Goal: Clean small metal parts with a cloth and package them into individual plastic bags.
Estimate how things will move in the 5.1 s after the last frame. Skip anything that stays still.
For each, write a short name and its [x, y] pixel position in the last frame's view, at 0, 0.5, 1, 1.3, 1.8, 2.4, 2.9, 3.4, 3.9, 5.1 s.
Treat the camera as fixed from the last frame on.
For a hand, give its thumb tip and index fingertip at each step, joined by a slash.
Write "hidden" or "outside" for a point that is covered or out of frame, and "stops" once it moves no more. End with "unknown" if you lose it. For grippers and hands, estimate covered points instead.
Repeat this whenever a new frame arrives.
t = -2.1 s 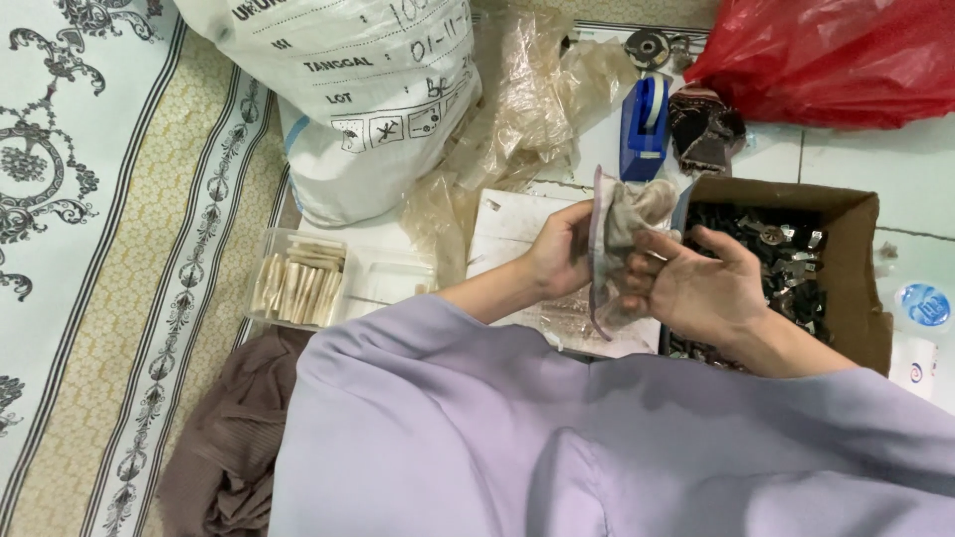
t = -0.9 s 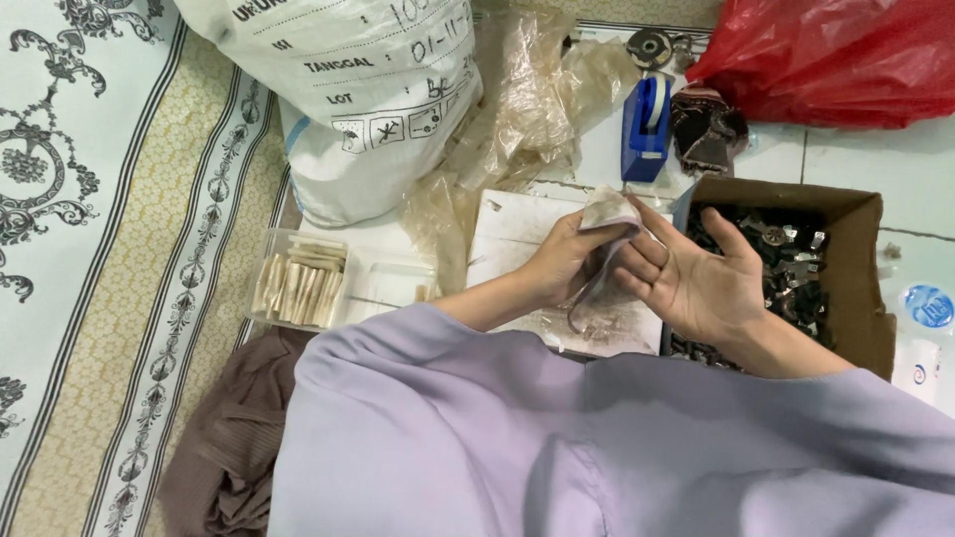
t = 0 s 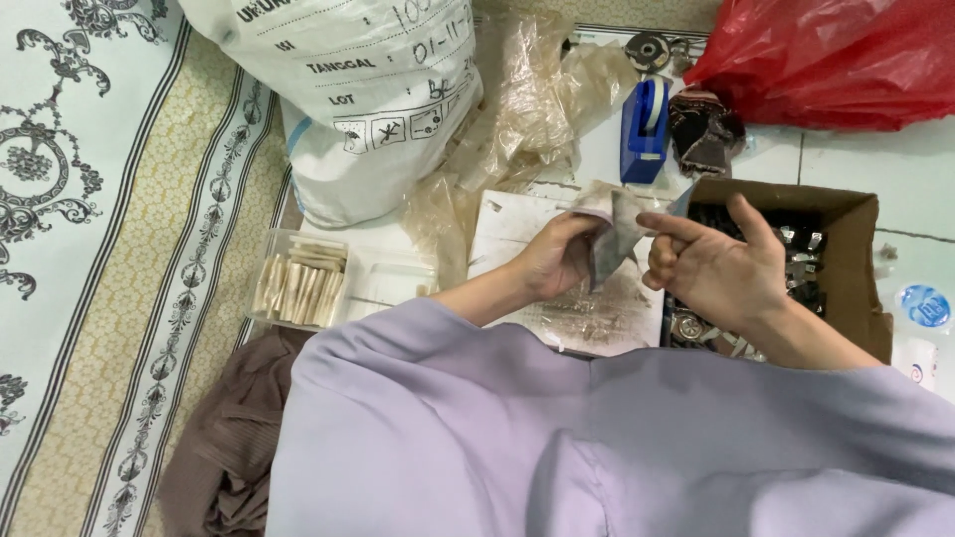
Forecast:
stained grey-purple cloth: [612, 228] [623, 219] [631, 229] [607, 227] [617, 212] [612, 244] [608, 232] [617, 234] [599, 234] [650, 199]
left hand: [604, 219]/[607, 216] [627, 233]/[631, 226] [613, 219]/[629, 229] [602, 222]/[623, 234] [618, 236]/[627, 222] [606, 215]/[617, 223] [602, 193]/[615, 194] [616, 214]/[626, 205] [610, 220]/[612, 216] [529, 186]/[619, 210]
right hand: [734, 196]/[643, 221] [682, 216]/[634, 248] [691, 218]/[621, 255] [715, 217]/[645, 193] [733, 188]/[647, 172] [701, 223]/[641, 204] [641, 216]/[660, 162] [622, 208]/[617, 194] [618, 224]/[609, 216] [705, 185]/[643, 206]

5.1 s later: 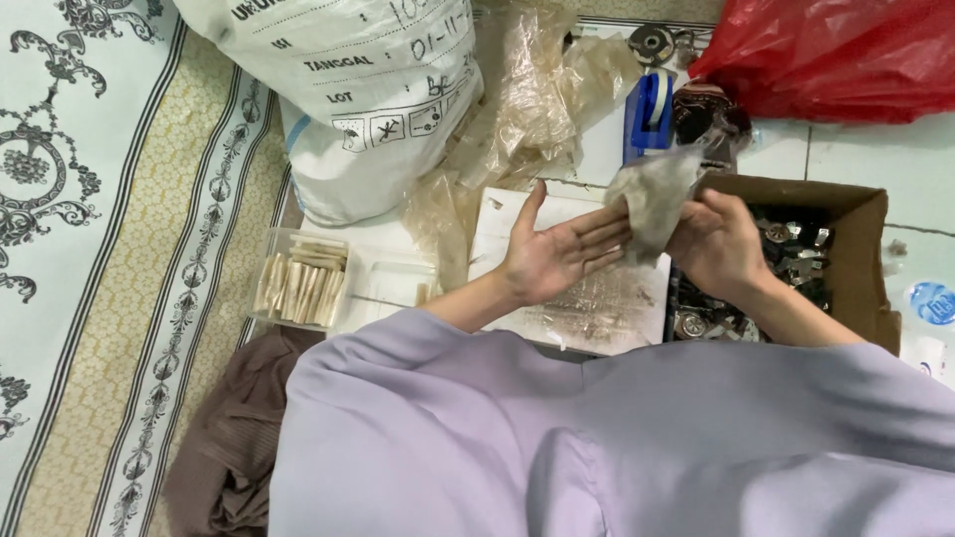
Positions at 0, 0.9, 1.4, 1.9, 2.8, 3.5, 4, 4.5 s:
stained grey-purple cloth: [657, 197] [625, 186] [665, 181] [643, 206] [625, 208] [581, 220] [606, 207] [678, 182]
left hand: [533, 185]/[625, 208] [571, 202]/[642, 200] [531, 188]/[612, 196] [556, 200]/[624, 191] [590, 287]/[614, 209] [607, 227]/[586, 260] [617, 232]/[604, 256] [548, 171]/[610, 171]
right hand: [714, 182]/[650, 205] [650, 174]/[634, 220] [678, 190]/[661, 204] [638, 215]/[625, 215] [598, 211]/[587, 191] [606, 214]/[589, 208] [623, 204]/[610, 233] [644, 186]/[634, 179]

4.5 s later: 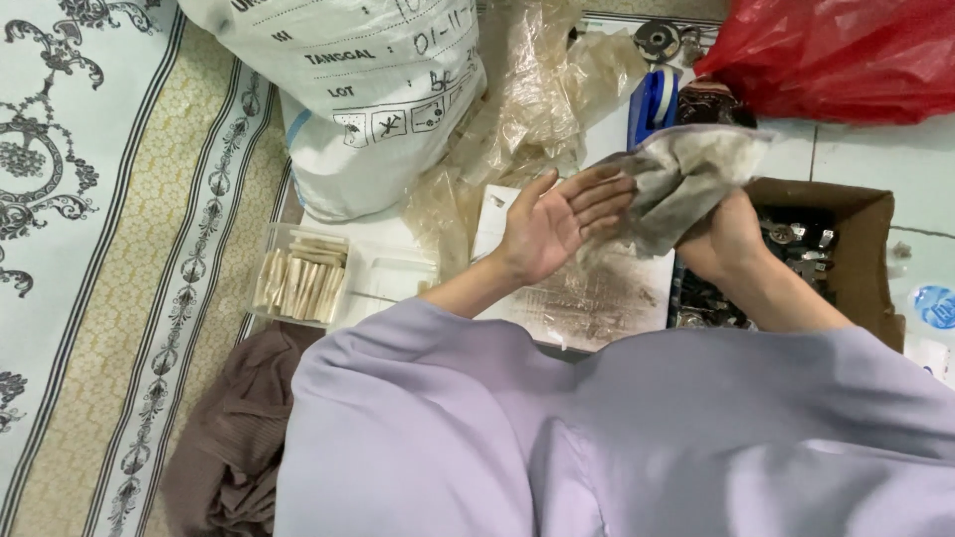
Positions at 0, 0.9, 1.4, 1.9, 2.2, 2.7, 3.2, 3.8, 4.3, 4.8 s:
stained grey-purple cloth: [683, 179] [582, 277] [590, 242] [601, 163] [604, 124] [608, 164] stops
left hand: [554, 168]/[616, 168] [588, 265]/[594, 243] [572, 223]/[574, 218] [593, 171]/[580, 164] [599, 140]/[598, 126] [590, 173]/[582, 145] [697, 236]/[702, 205] [689, 329]/[698, 318] [701, 328]/[709, 309] [718, 322]/[733, 316]
right hand: [650, 183]/[639, 175] [605, 264]/[600, 263] [605, 275]/[607, 233] [616, 166]/[612, 153] [620, 137]/[612, 124] [636, 165]/[636, 150] [725, 257]/[724, 238] [743, 345]/[755, 316] [743, 352]/[748, 326] [736, 341]/[754, 324]

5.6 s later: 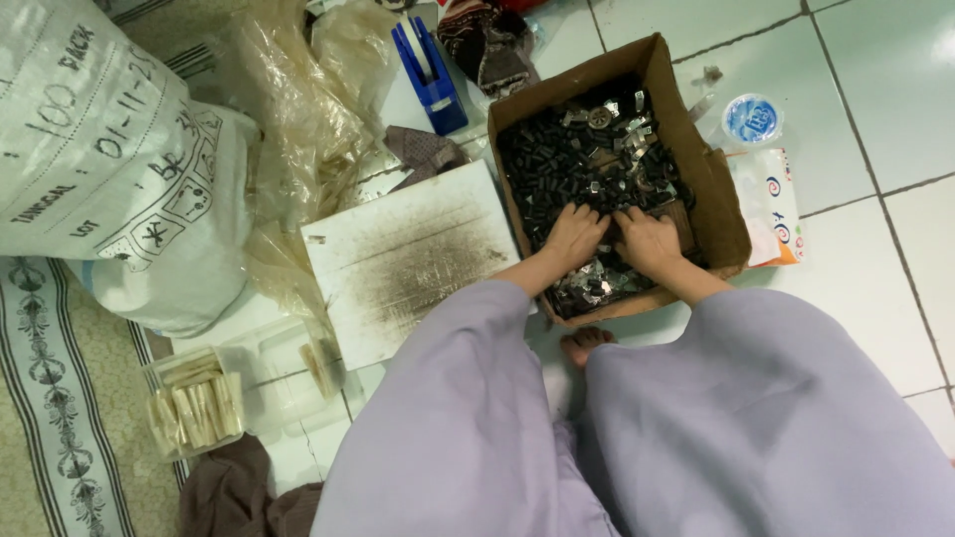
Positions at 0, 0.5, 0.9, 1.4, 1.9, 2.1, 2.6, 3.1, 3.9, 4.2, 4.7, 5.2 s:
small shiny metal clip: hidden hidden hidden [620, 215] [622, 218] [622, 219] [622, 219] [613, 209] [482, 212] [478, 215] [481, 218] [474, 213]
left hand: [599, 231]/[607, 220] [595, 234]/[595, 227] [592, 244]/[597, 234] [593, 240]/[597, 235] [595, 246]/[604, 230] [593, 236]/[598, 228] [599, 234]/[598, 228] [613, 215]/[610, 207] [467, 220]/[465, 212] [462, 229]/[457, 216] [469, 232]/[463, 219] [534, 198]/[528, 176]
right hand: [619, 247]/[616, 216] [630, 230]/[633, 218] [640, 234]/[639, 225] [622, 223]/[624, 209] [624, 217]/[625, 210] [622, 217]/[623, 209] [625, 218]/[625, 209] [623, 209]/[630, 201] [496, 206]/[491, 202] [483, 216]/[480, 213] [485, 234]/[477, 226] [557, 182]/[560, 166]

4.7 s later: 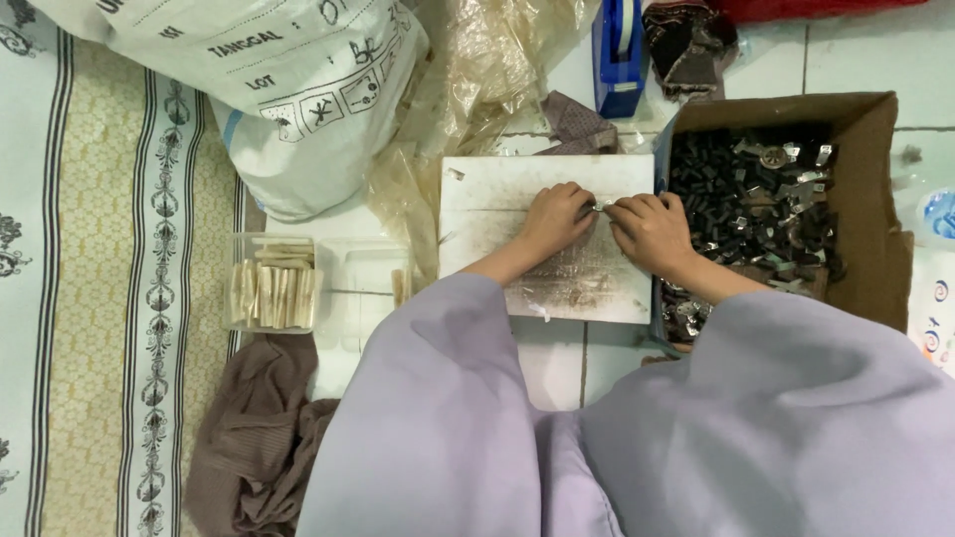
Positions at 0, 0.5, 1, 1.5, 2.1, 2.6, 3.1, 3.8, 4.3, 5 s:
left hand: [593, 215]/[591, 200] [676, 205]/[681, 182] [672, 287]/[673, 281] [683, 293]/[689, 281] [688, 282]/[691, 272] [674, 305]/[678, 298] [675, 289]/[675, 286] [680, 286]/[679, 290] [686, 284]/[682, 290] [728, 241]/[723, 239]
right hand: [611, 222]/[607, 212] [700, 198]/[709, 184] [749, 292]/[761, 266] [709, 304]/[731, 285] [718, 286]/[735, 261] [705, 319]/[700, 293] [699, 312]/[698, 286] [701, 319]/[703, 300] [699, 304]/[700, 301] [752, 255]/[746, 251]

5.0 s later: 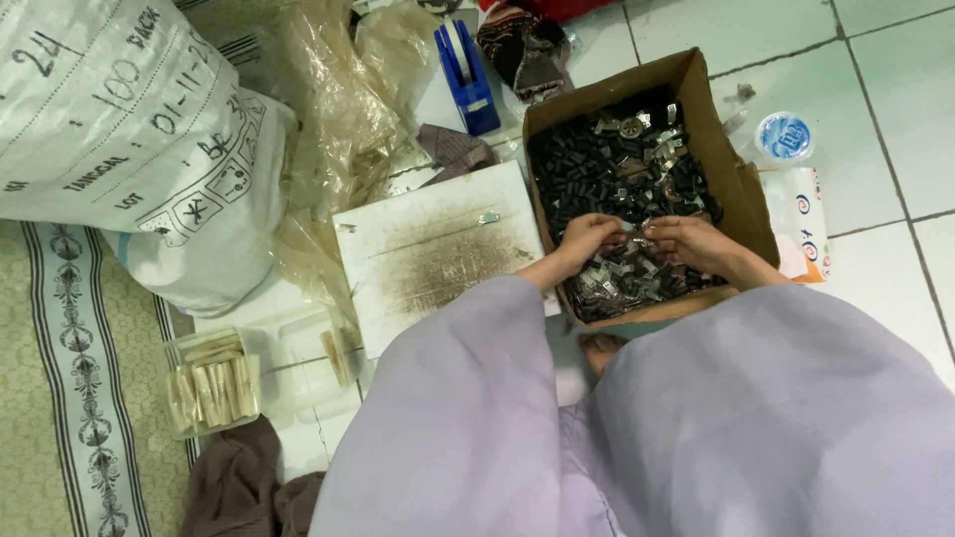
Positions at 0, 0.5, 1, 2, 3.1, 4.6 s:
small shiny metal clip: [627, 225] [621, 227] [607, 200] [468, 213] [470, 220] [429, 230]
left hand: [621, 223]/[620, 221] [621, 226]/[618, 219] [600, 193]/[597, 194] [438, 221]/[440, 213] [439, 241]/[435, 225] [585, 278]/[586, 271]
right hand: [645, 231]/[643, 227] [646, 233]/[641, 224] [605, 206]/[609, 195] [453, 224]/[445, 213] [462, 233]/[457, 215] [616, 292]/[607, 279]

